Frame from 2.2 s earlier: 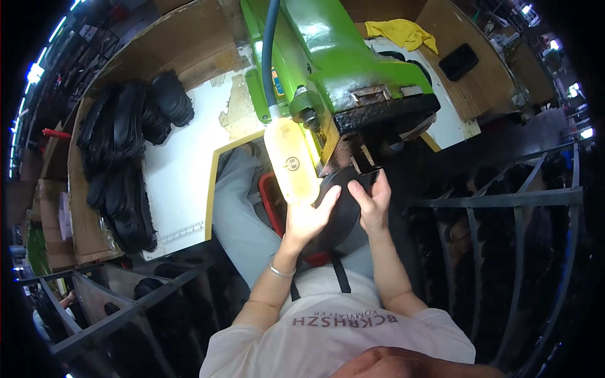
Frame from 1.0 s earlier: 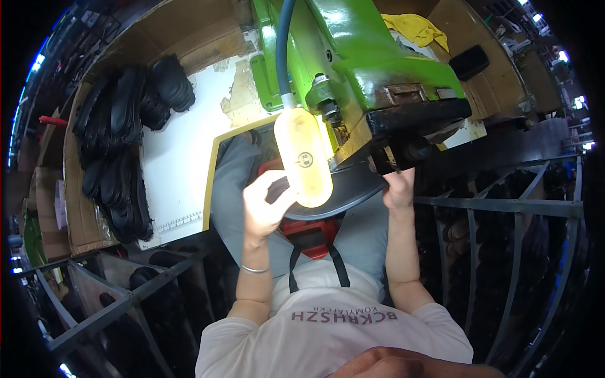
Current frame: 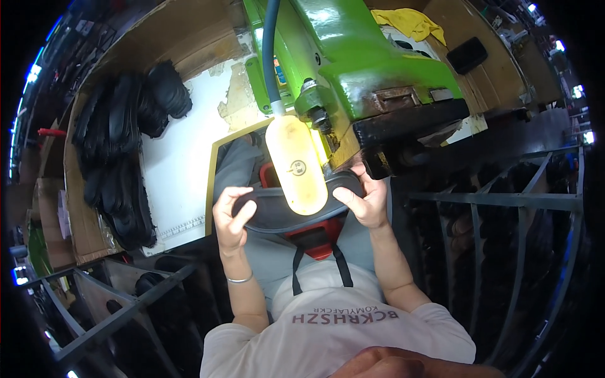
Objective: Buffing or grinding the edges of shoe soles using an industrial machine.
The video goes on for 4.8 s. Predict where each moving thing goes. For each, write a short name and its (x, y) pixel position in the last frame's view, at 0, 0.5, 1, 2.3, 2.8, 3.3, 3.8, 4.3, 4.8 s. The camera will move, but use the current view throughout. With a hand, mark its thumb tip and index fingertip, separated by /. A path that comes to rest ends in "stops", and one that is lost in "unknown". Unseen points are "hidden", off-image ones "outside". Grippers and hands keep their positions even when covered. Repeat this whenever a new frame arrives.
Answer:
black shoe sole: (295, 208) (340, 192) (340, 190) (337, 194) (336, 189) (331, 203) (334, 208) (344, 216) (449, 107)
left hand: (255, 202)/(252, 190) (331, 185)/(312, 171) (309, 185)/(300, 170) (335, 202)/(320, 189) (328, 200)/(316, 186) (317, 205)/(306, 194) (325, 206)/(310, 187) (293, 195)/(285, 185) (222, 170)/(217, 167)
right hand: (339, 192)/(341, 168) (378, 165)/(382, 153) (374, 171)/(381, 158) (353, 181)/(361, 169) (354, 179)/(356, 166) (340, 179)/(345, 167) (338, 195)/(362, 182) (348, 187)/(357, 167) (436, 115)/(450, 114)

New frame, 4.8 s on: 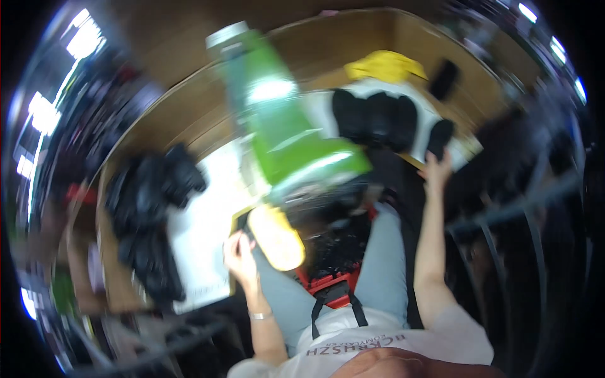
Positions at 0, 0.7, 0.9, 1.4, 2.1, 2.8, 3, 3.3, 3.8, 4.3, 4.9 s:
black shoe sole: (185, 170) (216, 221) (303, 276) (351, 259) (354, 244) (358, 241) (348, 245) (371, 235) (333, 253) (314, 271) (323, 262)
left hand: (241, 238)/(236, 235) (227, 238)/(197, 232) (288, 289)/(263, 255) (350, 242)/(349, 241) (330, 250)/(324, 239) (337, 250)/(334, 243) (313, 255)/(310, 244) (349, 248)/(344, 241) (299, 258)/(297, 246) (304, 287)/(298, 278) (308, 261)/(295, 253)
right hand: (428, 153)/(442, 146) (391, 213)/(391, 206) (352, 249)/(341, 242) (348, 292)/(348, 277) (403, 209)/(399, 189) (405, 200)/(406, 179) (388, 210)/(391, 186) (414, 191)/(417, 168) (376, 219)/(381, 195) (339, 240)/(345, 214) (356, 230)/(362, 210)

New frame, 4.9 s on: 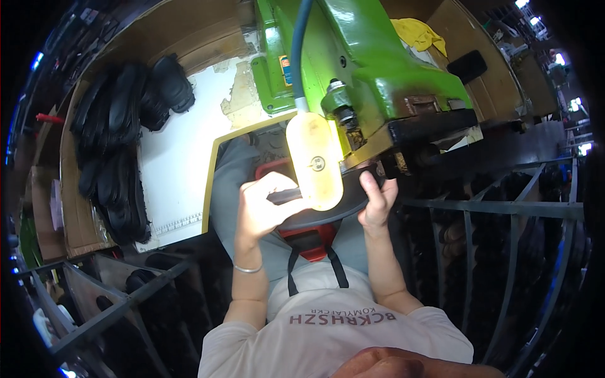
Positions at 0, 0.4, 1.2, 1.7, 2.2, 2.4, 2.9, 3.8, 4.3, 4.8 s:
black shoe sole: (326, 204) (331, 214) (353, 214) (374, 207) (355, 202) (358, 207) (364, 209) (369, 192) (320, 210) (337, 217)
left hand: (307, 201)/(294, 189) (322, 219)/(315, 203) (346, 188)/(344, 183) (337, 194)/(331, 182) (329, 193)/(315, 181) (350, 183)/(336, 165) (331, 189)/(316, 177) (326, 194)/(318, 182) (277, 204)/(270, 198) (333, 239)/(327, 229)
right hand: (364, 176)/(372, 156) (336, 185)/(348, 158) (352, 249)/(353, 232) (402, 229)/(402, 213) (362, 214)/(360, 203) (347, 235)/(341, 223) (382, 233)/(380, 217) (416, 172)/(414, 165) (365, 177)/(367, 157) (343, 184)/(353, 159)

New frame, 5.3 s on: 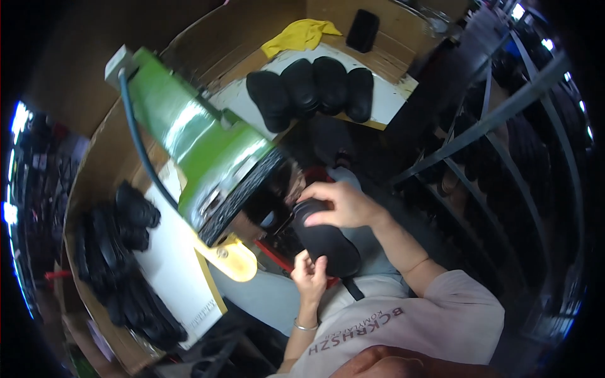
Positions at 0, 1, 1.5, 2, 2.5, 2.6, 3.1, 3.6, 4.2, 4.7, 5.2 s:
black shoe sole: (326, 240) (345, 79) hidden hidden hidden hidden hidden hidden hidden hidden hidden
black shoe sole: (137, 205) (136, 198) (214, 273) (328, 234) (338, 221) (338, 213) (294, 242) (302, 254) (335, 218) (274, 254) (286, 256)
left hand: (318, 254)/(310, 247) (152, 195)/(143, 205) (222, 284)/(181, 280) (323, 221)/(319, 221) (305, 227)/(297, 222) (305, 228)/(297, 221) (271, 262)/(265, 253) (301, 240)/(296, 231) (299, 232)/(292, 227) (248, 263)/(239, 254) (271, 276)/(260, 273)
right hand: (317, 213)/(312, 191) (356, 89)/(368, 87) (315, 202)/(299, 202) (331, 275)/(322, 252) (374, 222)/(371, 197) (375, 199)/(374, 177) (336, 204)/(333, 183) (301, 221)/(298, 195) (374, 193)/(371, 178) (310, 211)/(301, 191) (309, 218)/(303, 203)

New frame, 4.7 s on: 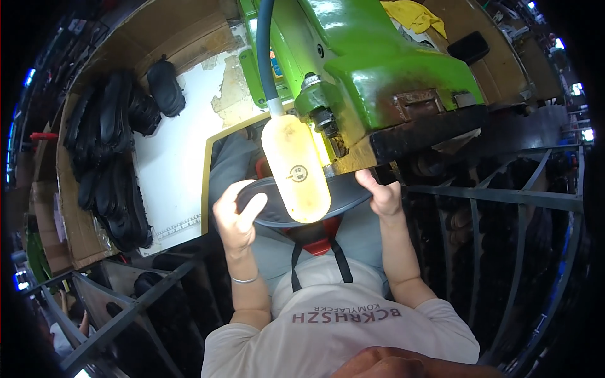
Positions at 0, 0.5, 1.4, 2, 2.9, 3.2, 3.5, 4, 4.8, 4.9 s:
black shoe sole: (304, 200) (312, 207) (481, 98) (448, 95) hidden hidden hidden hidden hidden hidden
black shoe sole: (165, 87) (165, 87) (165, 87) (222, 122) (354, 210) (367, 204) (375, 184) (342, 189) (319, 198) (332, 196)
left hand: (262, 197)/(256, 181) (275, 220)/(266, 211) (200, 134)/(194, 128) (213, 123)/(192, 120) (348, 183)/(345, 183) (338, 188)/(334, 180) (333, 188)/(328, 180) (304, 200)/(297, 187) (279, 199)/(274, 189) (300, 204)/(291, 192)
right hand: (360, 173)/(360, 148) (354, 179)/(355, 161) (469, 118)/(483, 118) (379, 149)/(387, 143) (345, 244)/(343, 223) (386, 227)/(390, 205) (422, 163)/(429, 143) (395, 163)/(403, 133) (376, 172)/(383, 150) (390, 165)/(397, 142)

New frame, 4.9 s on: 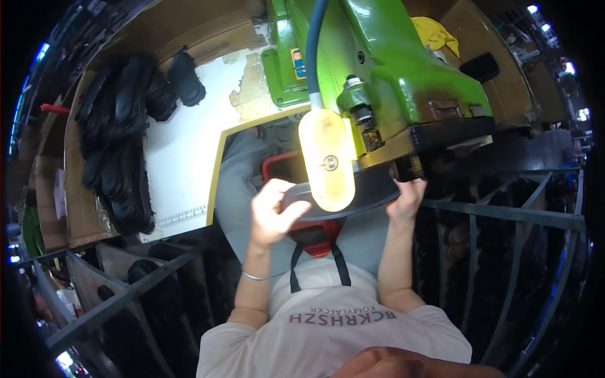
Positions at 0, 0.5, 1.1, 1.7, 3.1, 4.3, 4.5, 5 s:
black shoe sole: (340, 198) (369, 189) (318, 214) (358, 216) (325, 202) (357, 195) (356, 192) (333, 206)
left hand: (311, 202)/(303, 189) (337, 192)/(330, 174) (281, 230)/(274, 220) (348, 184)/(347, 181) (285, 203)/(278, 197) (355, 199)/(351, 185) (348, 200)/(337, 186) (318, 211)/(306, 200)
right hand: (398, 173)/(406, 151) (414, 151)/(416, 134) (356, 181)/(368, 153) (346, 249)/(346, 229) (369, 179)/(375, 158) (376, 190)/(382, 175) (385, 181)/(384, 176) (361, 184)/(360, 180)

